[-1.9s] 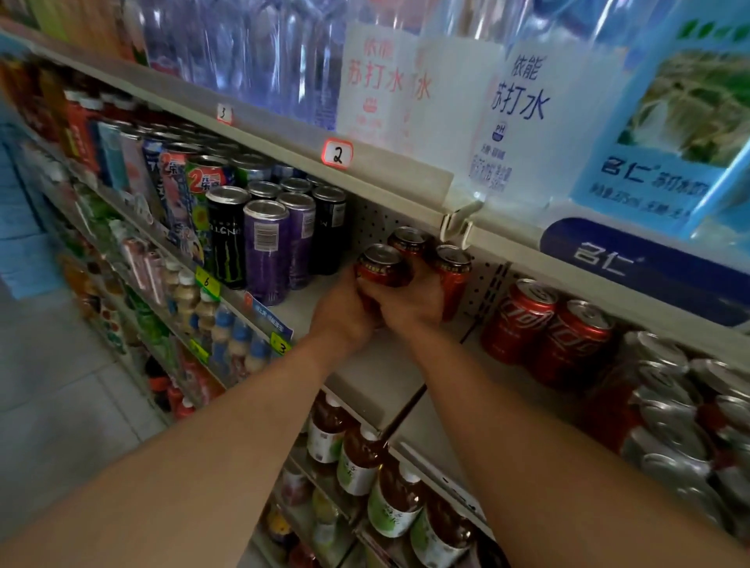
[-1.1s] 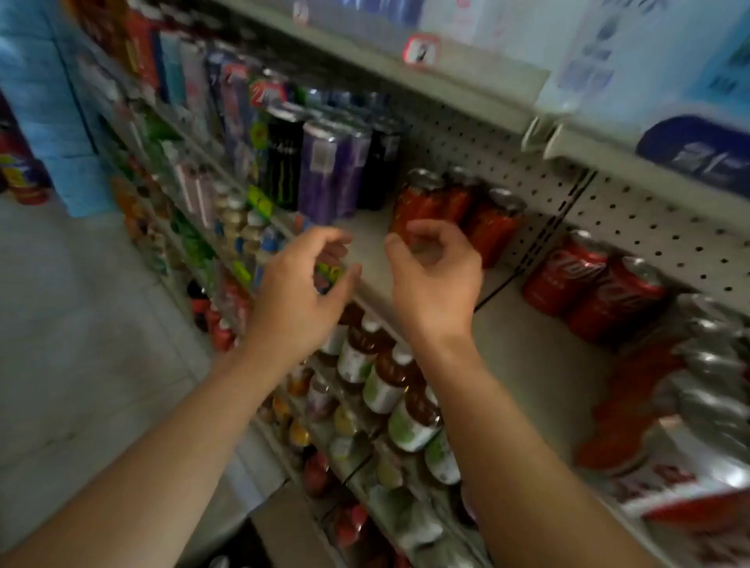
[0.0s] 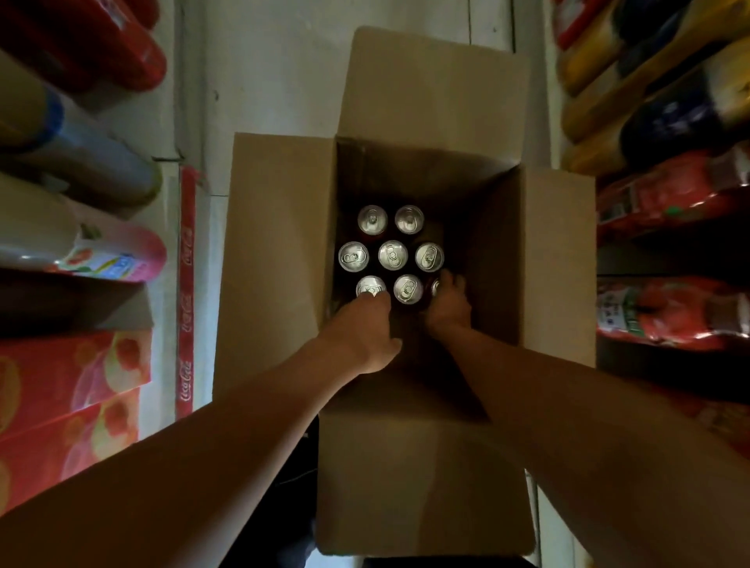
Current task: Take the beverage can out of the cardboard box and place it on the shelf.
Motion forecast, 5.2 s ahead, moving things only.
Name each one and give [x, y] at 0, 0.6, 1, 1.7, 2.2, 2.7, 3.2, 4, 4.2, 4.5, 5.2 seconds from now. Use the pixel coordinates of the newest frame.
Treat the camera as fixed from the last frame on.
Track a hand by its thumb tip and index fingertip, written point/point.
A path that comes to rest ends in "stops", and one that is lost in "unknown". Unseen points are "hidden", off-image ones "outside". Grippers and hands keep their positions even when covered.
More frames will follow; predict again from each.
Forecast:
red cola can: [438, 289] [593, 255] hidden hidden hidden hidden hidden hidden hidden hidden hidden
red herbal tea can: [408, 289] [408, 289] [408, 289] [408, 289] [408, 289] [408, 289] [408, 289] [408, 289] [408, 289] [407, 291] [676, 174]
left hand: [402, 337]/[389, 307] [511, 336]/[487, 197] unknown
right hand: [431, 307]/[442, 270] [578, 301]/[634, 219] unknown

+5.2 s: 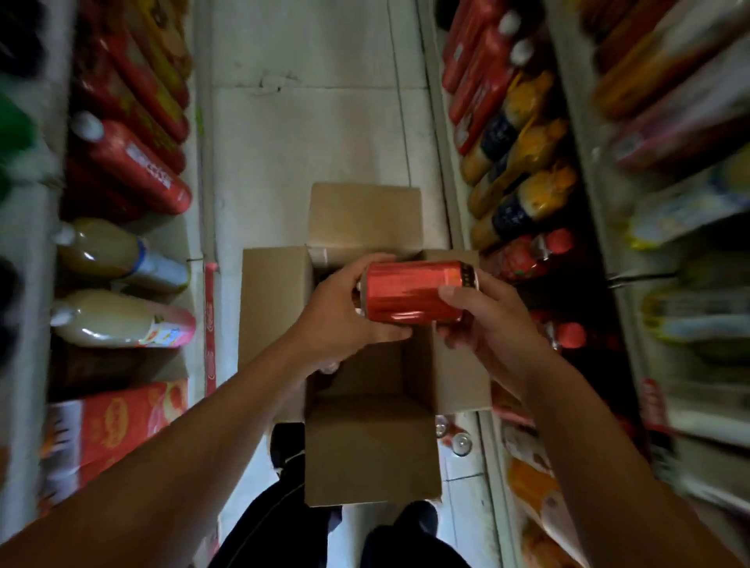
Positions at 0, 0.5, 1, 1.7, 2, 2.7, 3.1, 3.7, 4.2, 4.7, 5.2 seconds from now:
red herbal tea can: [329, 367] [329, 367] [329, 367] [329, 367] [329, 367] [329, 367] [329, 367] [329, 367] [340, 353] hidden hidden

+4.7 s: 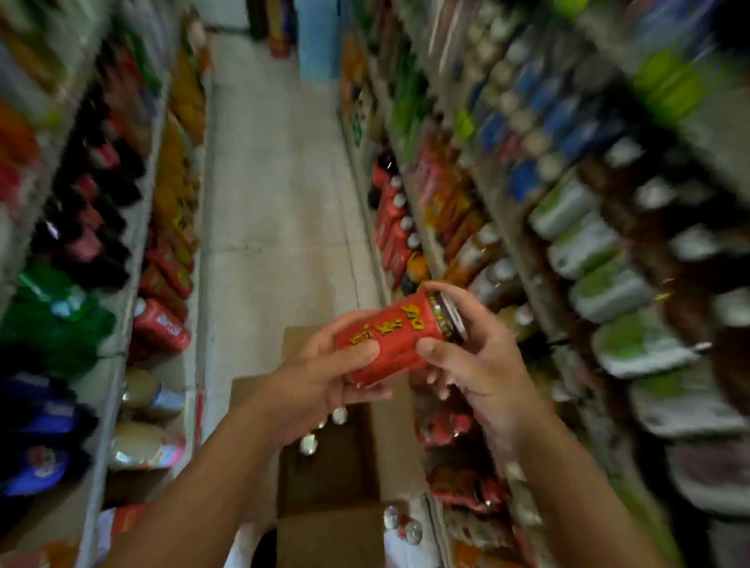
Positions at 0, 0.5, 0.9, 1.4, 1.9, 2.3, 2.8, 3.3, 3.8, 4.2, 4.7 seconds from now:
red herbal tea can: [398, 337] outside outside [744, 29] [725, 40] stops
red herbal tea can: [308, 445] [308, 445] [308, 445] [308, 445] [308, 445] [308, 445] [308, 445] [308, 445] [315, 446] [342, 415] hidden
left hand: [386, 363]/[388, 323] outside outside [700, 73]/[675, 25] [672, 78]/[647, 33] [377, 321]/[371, 312] [317, 477]/[309, 468] [310, 452]/[312, 434] [326, 454]/[316, 436] [342, 410]/[338, 383] unknown
right hand: [409, 351]/[421, 297] outside outside outside outside [415, 232]/[425, 235] [330, 461]/[333, 449] [337, 430]/[344, 403] [336, 429]/[338, 404] [337, 443]/[331, 407] unknown

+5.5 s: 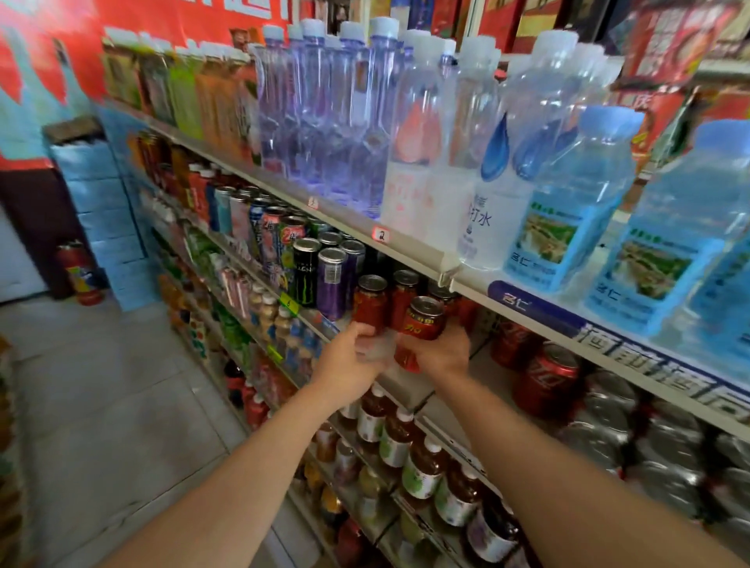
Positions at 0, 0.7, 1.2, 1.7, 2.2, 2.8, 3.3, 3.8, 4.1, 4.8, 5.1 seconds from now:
red herbal tea can: [420, 334] [401, 317] stops
red herbal tea can: outside outside outside outside outside outside [271, 484] [407, 344] [453, 337] [464, 327] [472, 328]
left hand: [390, 365]/[378, 336] [350, 380]/[342, 356] [299, 442]/[291, 433] outside outside outside [274, 530]/[287, 491] [417, 383]/[412, 344] [422, 374]/[407, 337] [418, 367]/[402, 333] [418, 370]/[402, 336]
right hand: [395, 335]/[422, 323] [376, 331]/[414, 317] [341, 349]/[346, 348] outside outside outside [261, 490]/[275, 463] [382, 352]/[404, 329] [430, 329]/[459, 315] [446, 320]/[466, 312] [460, 326]/[474, 311]

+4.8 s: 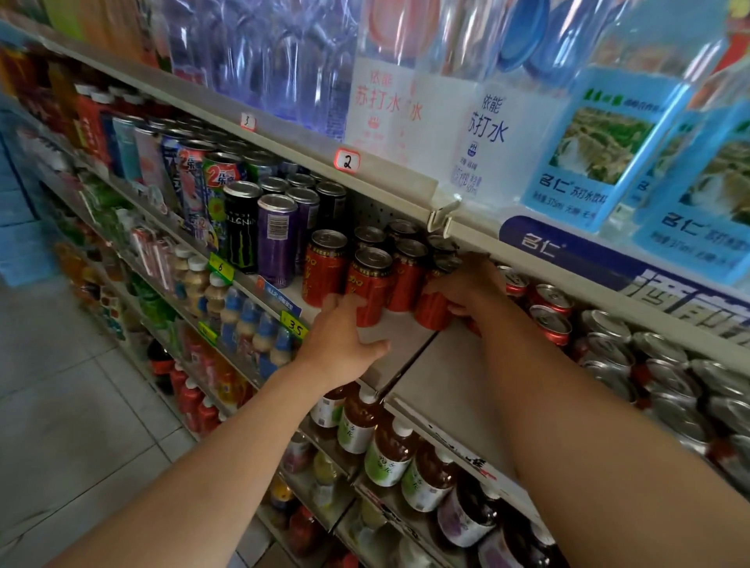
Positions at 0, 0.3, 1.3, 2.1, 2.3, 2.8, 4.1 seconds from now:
red herbal tea can: outside outside outside outside outside outside [420, 303]
left hand: [389, 340]/[369, 300] [389, 344]/[368, 303] outside outside outside outside [405, 346]/[384, 302]
right hand: [420, 284]/[442, 275] [436, 291]/[450, 274] outside outside outside outside [392, 302]/[425, 272]

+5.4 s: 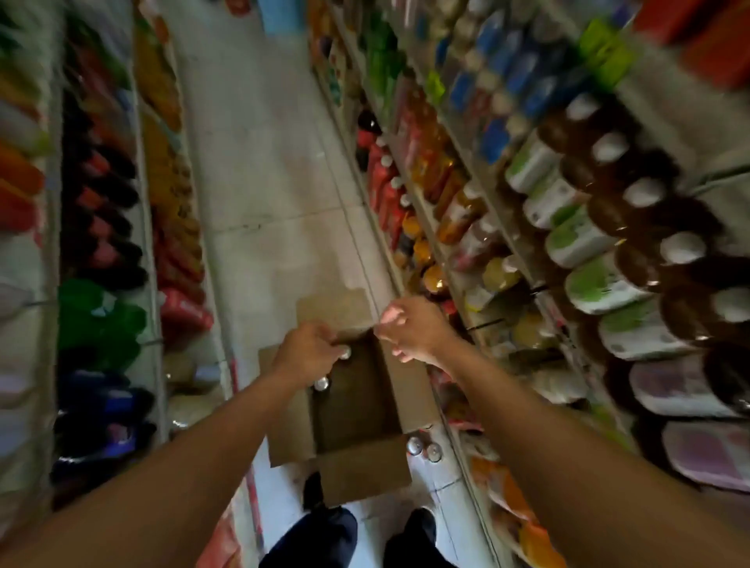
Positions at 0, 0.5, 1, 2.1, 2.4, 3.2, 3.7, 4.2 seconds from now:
red herbal tea can: [321, 383] [321, 383] [326, 383] [699, 99] outside outside outside outside
left hand: [347, 349]/[341, 346] [321, 402]/[331, 396] [326, 392]/[324, 379] outside outside outside outside/[749, 45] [388, 284]/[375, 264]
right hand: [380, 333]/[389, 337] [325, 401]/[318, 382] [322, 389]/[320, 378] outside outside outside outside [380, 299]/[395, 299]

